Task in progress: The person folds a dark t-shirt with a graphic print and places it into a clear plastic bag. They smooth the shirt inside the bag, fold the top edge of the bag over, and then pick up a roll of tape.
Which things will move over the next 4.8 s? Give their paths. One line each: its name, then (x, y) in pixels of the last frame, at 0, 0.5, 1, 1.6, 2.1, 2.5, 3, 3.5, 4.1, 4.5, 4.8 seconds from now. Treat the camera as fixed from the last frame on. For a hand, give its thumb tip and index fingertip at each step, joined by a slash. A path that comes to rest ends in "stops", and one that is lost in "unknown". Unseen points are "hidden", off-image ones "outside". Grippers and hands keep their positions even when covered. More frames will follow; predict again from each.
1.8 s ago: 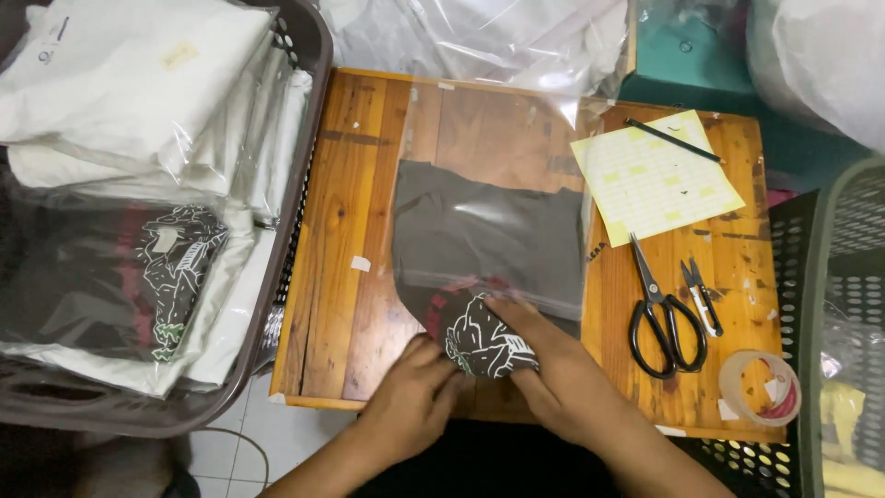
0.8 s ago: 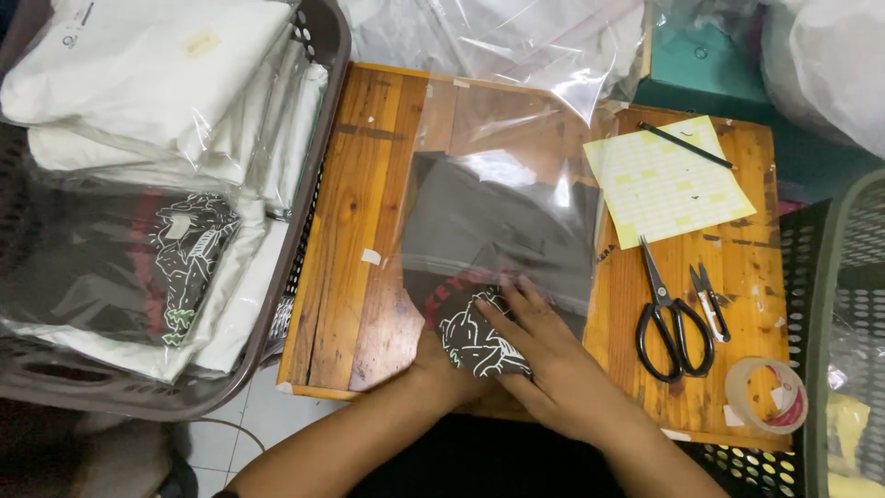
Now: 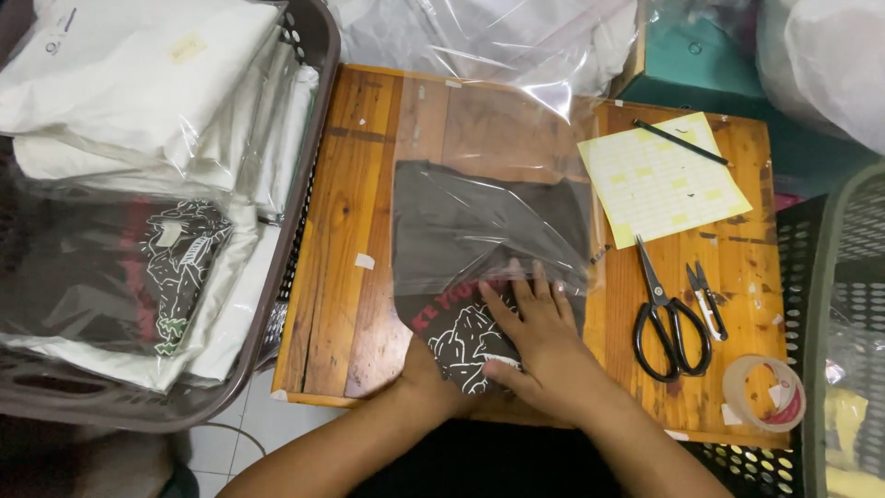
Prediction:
dark t-shirt with graphic print: (489, 270) (487, 283) (489, 284) (501, 277) (485, 262) (485, 239) (484, 231) (489, 201) (478, 162) (478, 160) (480, 190)
clear plastic bag: (494, 205) (491, 211) (492, 211) (498, 207) (484, 208) (482, 209) (484, 214) (487, 212) (484, 195) (484, 198) (483, 221)
left hand: (435, 385)/(485, 357) (403, 350)/(481, 336) (396, 300)/(468, 299) (440, 334)/(485, 299) (494, 356)/(492, 297) (498, 356)/(491, 341) (498, 357)/(499, 322) (502, 359)/(473, 314) (505, 361)/(482, 284) (502, 361)/(483, 287) (481, 389)/(469, 323)
right hand: (480, 369)/(483, 289) (490, 359)/(480, 296) (490, 328)/(487, 268) (478, 301)/(478, 245) (451, 276)/(458, 226) (461, 257)/(472, 198) (463, 309)/(468, 243) (466, 271)/(475, 209) (452, 223)/(467, 165) (452, 237)/(468, 170) (464, 288)/(497, 215)

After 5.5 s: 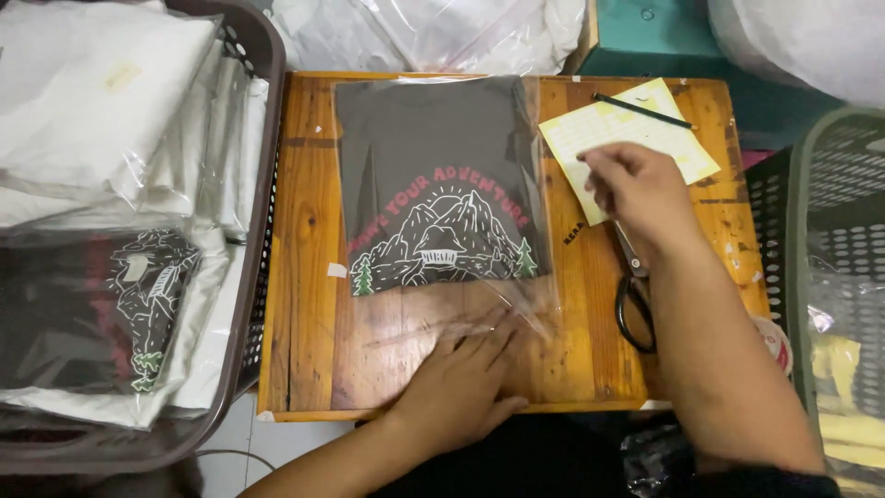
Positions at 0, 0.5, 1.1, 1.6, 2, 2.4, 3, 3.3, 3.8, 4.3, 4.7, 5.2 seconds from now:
dark t-shirt with graphic print: (441, 184) (446, 182) (446, 206) (453, 195) (451, 194) (450, 212) (450, 226) (448, 293) (505, 300) (448, 290) stops
clear plastic bag: (444, 214) (449, 206) (451, 227) (456, 215) (455, 217) (455, 226) (456, 238) (452, 303) (527, 300) (472, 287) stops
left hand: (526, 402)/(521, 329) (539, 394)/(526, 337) (505, 458)/(550, 419) (445, 320)/(424, 257) (375, 306)/(367, 265) (391, 330)/(391, 282) (365, 329)/(372, 263) (368, 305)/(285, 234) (335, 289)/(333, 257) (389, 278)/(325, 218) (443, 313)/(405, 248) (446, 313)/(401, 238)
right hand: (588, 162)/(578, 167) (541, 103)/(548, 119) (562, 125)/(568, 127) (507, 139)/(515, 93) (539, 272)/(534, 234) (504, 398)/(508, 321) (495, 337)/(490, 308) (519, 366)/(505, 320) (656, 311)/(646, 265) (595, 257)/(620, 221) (489, 326)/(506, 263) (527, 304)/(539, 247)

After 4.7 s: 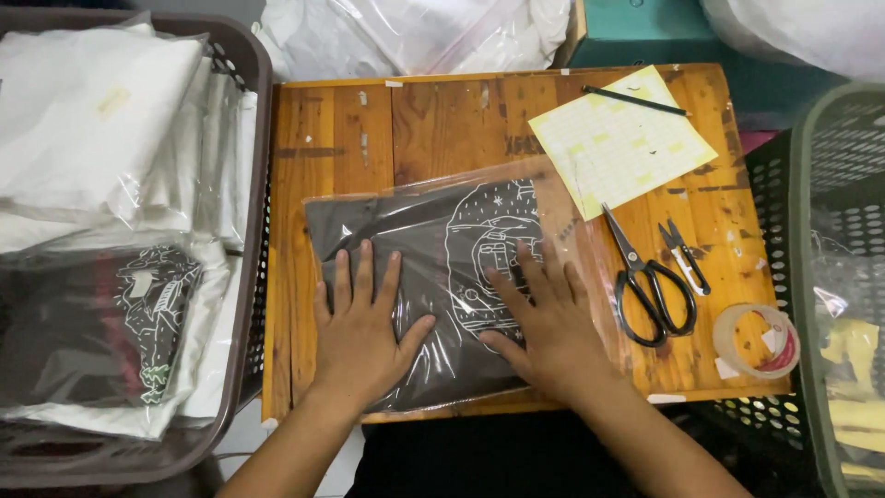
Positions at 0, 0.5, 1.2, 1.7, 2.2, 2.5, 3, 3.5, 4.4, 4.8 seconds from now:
dark t-shirt with graphic print: (442, 290) (439, 293) (428, 283) (428, 281) (423, 284) (422, 276) (423, 274) (427, 276) (418, 279) (420, 278)
clear plastic bag: (465, 286) (461, 290) (444, 280) (446, 277) (444, 283) (442, 276) stops
left hand: (433, 319)/(395, 257) (436, 320)/(390, 247) (425, 295)/(375, 215) (525, 277)/(502, 213) (546, 147)/(548, 145) (547, 144)/(549, 145) (547, 140)/(558, 115) (546, 147)/(564, 112) (545, 142)/(552, 108) (544, 145)/(550, 109)
right hand: (480, 330)/(494, 266) (516, 308)/(526, 250) (561, 281)/(567, 253) (577, 259)/(589, 240) (574, 155)/(576, 140) (571, 148)/(575, 131) (576, 141)/(576, 135) (561, 145)/(564, 142) (550, 149)/(563, 140) (553, 148)/(557, 145)

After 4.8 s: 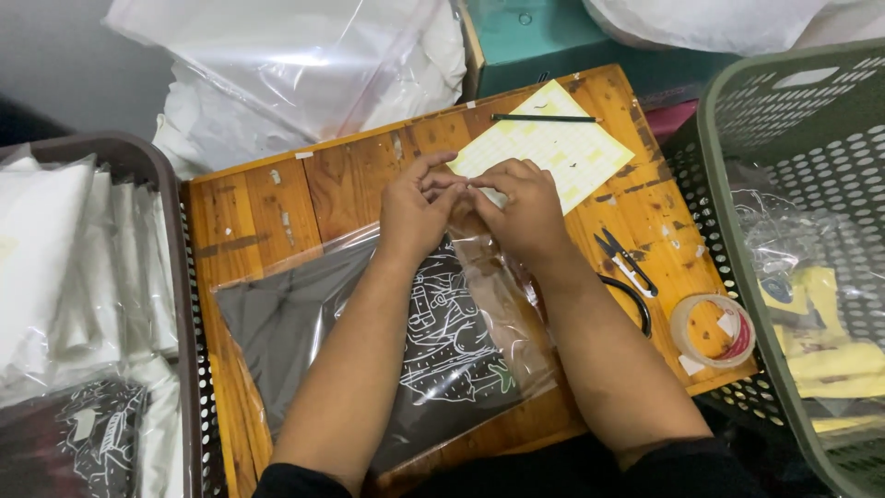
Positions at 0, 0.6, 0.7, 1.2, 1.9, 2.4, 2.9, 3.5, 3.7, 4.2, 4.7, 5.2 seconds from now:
dark t-shirt with graphic print: (366, 353) (367, 353) (366, 353) (366, 347) (372, 343) (379, 358) (388, 368) (382, 364) (391, 356) (385, 361) (430, 377) (433, 364)
clear plastic bag: (387, 346) (388, 345) (387, 346) (390, 340) (400, 335) (408, 346) (413, 356) (404, 351) (411, 347) (395, 343) (424, 355) (429, 342)
thin clear adhesive backing strip: hidden hidden (512, 260) (519, 214) (755, 339) hidden hidden hidden hidden hidden hidden hidden
left hand: (460, 190)/(457, 155) (465, 190)/(463, 156) (464, 188)/(462, 155) (455, 178)/(452, 151) (464, 177)/(468, 156) (464, 163)/(470, 151) (446, 247)/(452, 235) (467, 293)/(458, 265) (339, 248)/(317, 231) (251, 342)/(236, 343) (335, 463)/(332, 472) (303, 271)/(297, 265)
right hand: (470, 190)/(473, 186) (481, 184)/(481, 183) (485, 182)/(485, 180) (539, 154)/(539, 154) outside (652, 378)/(662, 349) (581, 369)/(589, 340) (566, 366)/(575, 336) (563, 370)/(569, 338) (531, 256)/(530, 229) (477, 173)/(475, 156) (497, 218)/(510, 195)

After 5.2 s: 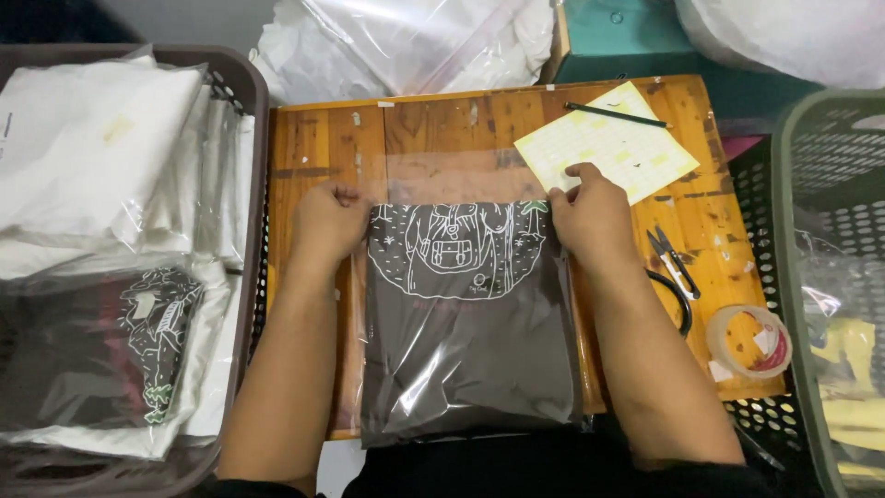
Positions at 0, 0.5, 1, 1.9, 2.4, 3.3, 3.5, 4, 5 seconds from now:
left hand: (366, 207)/(360, 201) (356, 196)/(346, 184) (401, 204)/(399, 194) (354, 192)/(336, 183) (354, 197)/(350, 190) (354, 206)/(353, 197) (355, 203)/(355, 197) (349, 186)/(354, 200) (365, 231)/(368, 208)
right hand: (556, 193)/(571, 175) (553, 195)/(556, 188) (556, 189)/(558, 186) (552, 200)/(555, 183) (557, 204)/(560, 193) (560, 204)/(558, 187) (560, 206)/(559, 193) (581, 185)/(556, 198) (564, 210)/(560, 194)

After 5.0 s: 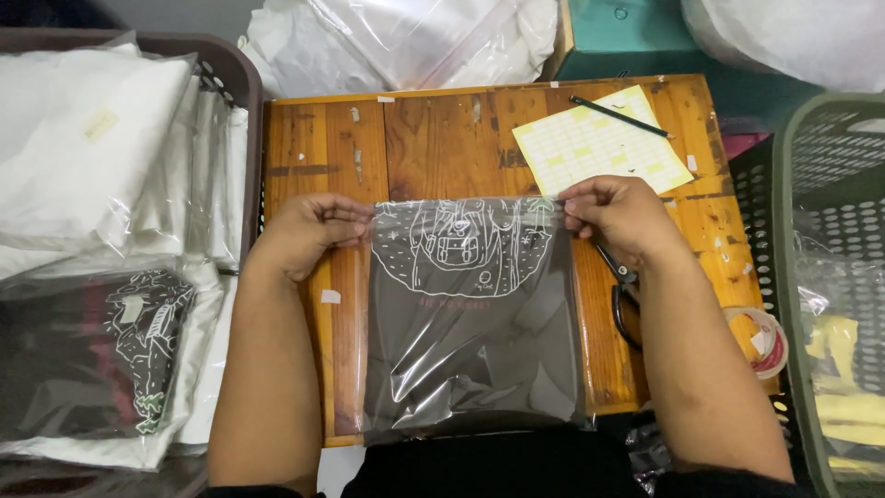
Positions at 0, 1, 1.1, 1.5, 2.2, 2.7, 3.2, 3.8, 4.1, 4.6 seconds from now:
dark t-shirt with graphic print: (470, 315) (472, 312) (472, 314) (470, 313) (471, 316) (470, 315) (472, 319) (468, 321) (469, 319) (471, 270)
clear plastic bag: (470, 315) (472, 312) (472, 314) (470, 313) (471, 316) (470, 315) (472, 319) (468, 321) (469, 319) (471, 270)
left hand: (366, 233)/(369, 209) (368, 224)/(368, 200) (369, 226)/(368, 198) (364, 235)/(365, 215) (366, 246)/(369, 229) (353, 252)/(368, 234) (459, 244)/(451, 188) (438, 273)/(407, 208) (389, 231)/(383, 198) (366, 187)/(362, 177)
right hand: (569, 212)/(565, 196) (576, 225)/(577, 205) (577, 226)/(577, 208) (575, 233)/(572, 221) (571, 233)/(569, 223) (570, 234)/(567, 224) (521, 245)/(514, 200) (486, 275)/(487, 217) (540, 233)/(532, 188) (589, 196)/(588, 183)

